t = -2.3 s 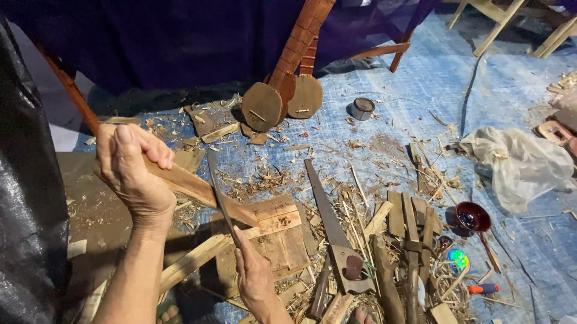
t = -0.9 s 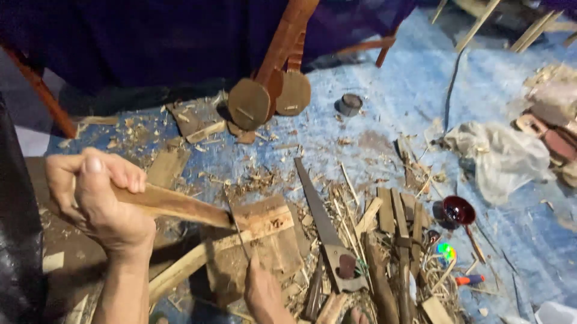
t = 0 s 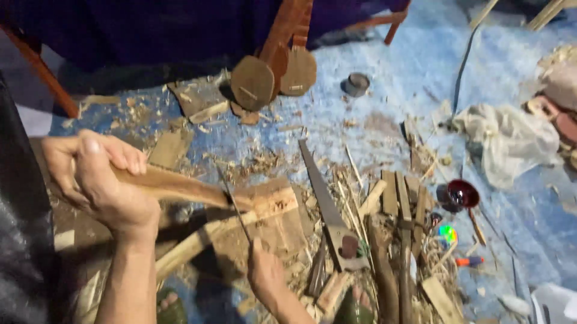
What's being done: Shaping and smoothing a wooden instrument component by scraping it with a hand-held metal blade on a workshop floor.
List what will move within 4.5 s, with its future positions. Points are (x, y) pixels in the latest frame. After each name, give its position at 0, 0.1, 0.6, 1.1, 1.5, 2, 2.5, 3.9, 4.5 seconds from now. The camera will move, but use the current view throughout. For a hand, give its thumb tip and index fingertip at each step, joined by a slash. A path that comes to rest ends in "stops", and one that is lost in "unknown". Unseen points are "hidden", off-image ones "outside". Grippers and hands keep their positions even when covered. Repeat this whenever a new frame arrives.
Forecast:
tapered reddish wooden plank: (151, 181) (156, 188) (158, 191) (155, 189) (162, 194) (160, 185) (235, 161) (221, 152) (231, 150)
curved metal billhook knife: (236, 209) (234, 214) (220, 226) (243, 217) (243, 225) (250, 228) (262, 213) (257, 214) (258, 208)
left hand: (93, 147)/(98, 159) (94, 151)/(99, 160) (92, 145)/(100, 159) (89, 149)/(97, 162) (100, 147)/(107, 162) (94, 137)/(101, 155) (204, 95)/(204, 114) (190, 72)/(190, 93) (205, 78)/(204, 96)
right hand: (249, 261)/(253, 251) (251, 264)/(255, 252) (248, 266)/(251, 258) (252, 254)/(250, 255) (255, 248)/(251, 269) (258, 266)/(263, 257) (272, 252)/(273, 236) (262, 256)/(270, 234) (264, 247)/(267, 244)

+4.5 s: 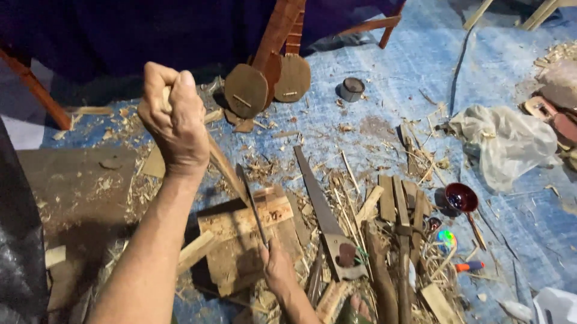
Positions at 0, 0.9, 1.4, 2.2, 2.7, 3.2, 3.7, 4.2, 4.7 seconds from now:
tapered reddish wooden plank: (216, 157) (152, 169) (152, 159) (178, 143) (192, 136) (215, 142) (215, 143) (214, 146) (204, 153)
curved metal billhook knife: (254, 209) (255, 223) (251, 220) (245, 209) (239, 195) (254, 206) (254, 205) (249, 191) (255, 225)
left hand: (186, 83)/(186, 102) (83, 124)/(81, 132) (92, 111)/(99, 121) (130, 79)/(137, 98) (143, 59)/(150, 77) (186, 39)/(188, 59) (195, 44)/(198, 62) (187, 52)/(189, 69) (167, 57)/(170, 78)
right hand: (261, 249)/(264, 245) (261, 256)/(261, 257) (257, 260)/(261, 265) (252, 255)/(257, 258) (249, 243)/(250, 253) (257, 251)/(256, 256) (261, 251)/(259, 245) (255, 244)/(253, 242) (257, 254)/(257, 251)

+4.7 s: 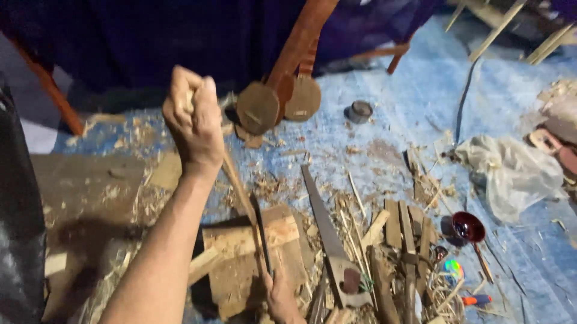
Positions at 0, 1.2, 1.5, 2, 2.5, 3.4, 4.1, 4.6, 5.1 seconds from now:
tapered reddish wooden plank: (229, 168) (201, 186) (221, 172) (200, 166) (186, 167) (172, 193) (188, 181) (190, 176) (199, 178)
curved metal billhook knife: (262, 237) (267, 232) (259, 237) (256, 230) (257, 228) (239, 236) (239, 235) (257, 238) (258, 233)
left hand: (203, 76)/(203, 96) (172, 145)/(176, 154) (190, 107)/(193, 118) (173, 119)/(182, 129) (153, 122)/(163, 130) (140, 163)/(142, 170) (156, 139)/(161, 152) (161, 132)/(167, 138) (168, 129)/(175, 140)
right hand: (264, 267)/(263, 264) (267, 268)/(270, 256) (262, 277)/(271, 271) (258, 272)/(257, 282) (260, 266)/(260, 275) (243, 274)/(252, 280) (247, 278)/(253, 274) (260, 284)/(265, 286) (260, 274)/(259, 284)

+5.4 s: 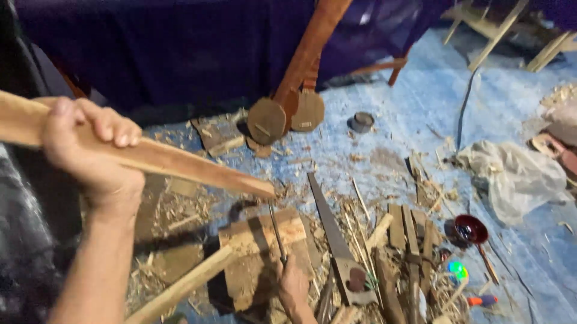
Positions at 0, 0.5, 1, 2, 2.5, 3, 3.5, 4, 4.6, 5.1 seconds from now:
tapered reddish wooden plank: (144, 154) (150, 179) (149, 181) (139, 173) (142, 175) (139, 178) (143, 179) (132, 181) (126, 187) (146, 182)
left hand: (67, 106)/(86, 128) outside (2, 163)/(30, 169) outside/(49, 138) outside/(14, 148) outside/(28, 148) outside/(28, 153) outside/(32, 153) outside/(39, 154) (95, 144)/(121, 156)

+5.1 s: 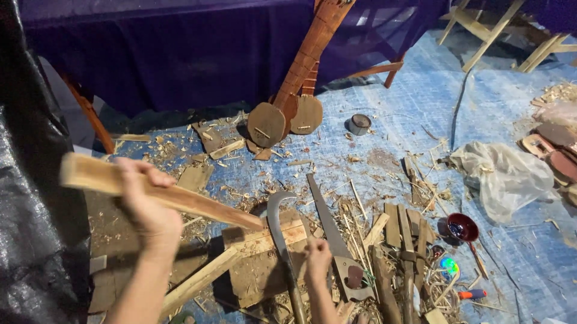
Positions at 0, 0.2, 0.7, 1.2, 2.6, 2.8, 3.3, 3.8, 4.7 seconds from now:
tapered reddish wooden plank: (171, 196) (213, 203) (216, 205) (209, 202) (200, 200) (209, 196) (211, 194) (207, 196) (204, 181)
curved metal billhook knife: (279, 241) (283, 239) (280, 233) (256, 233) (262, 234) (260, 229) (255, 226) (247, 221) (254, 227)
left hand: (128, 163)/(149, 173) (196, 177)/(203, 179) (198, 177)/(202, 179) (162, 173)/(175, 174) (142, 170)/(153, 176) (168, 167)/(173, 172) (163, 161)/(167, 167) (163, 167)/(167, 169) (158, 127)/(164, 135)
right hand: (310, 240)/(309, 241) (280, 267)/(296, 249) (290, 268)/(287, 247) (268, 267)/(268, 271) (261, 267)/(264, 276) (268, 270)/(269, 271) (260, 265)/(258, 266) (257, 267)/(258, 271) (257, 267)/(258, 260)

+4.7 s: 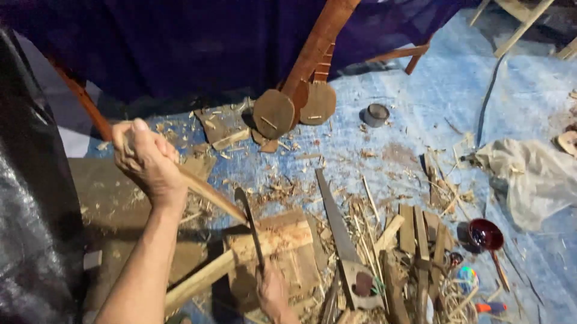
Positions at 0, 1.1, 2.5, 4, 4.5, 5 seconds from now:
tapered reddish wooden plank: (193, 183) (199, 183) (187, 203) (183, 201) (187, 202) (181, 205)
curved metal billhook knife: (253, 230) (260, 230) (264, 233) (260, 227) (259, 224) (269, 236)
left hand: (136, 120)/(145, 128) (152, 139)/(163, 149) (135, 166)/(146, 174) (123, 160)/(139, 169) (134, 168)/(146, 175) (117, 167)/(126, 174)
right hand: (258, 265)/(259, 257) (265, 269)/(269, 260) (266, 269)/(271, 259) (263, 266)/(264, 262) (264, 271)/(264, 263) (268, 270)/(272, 267)

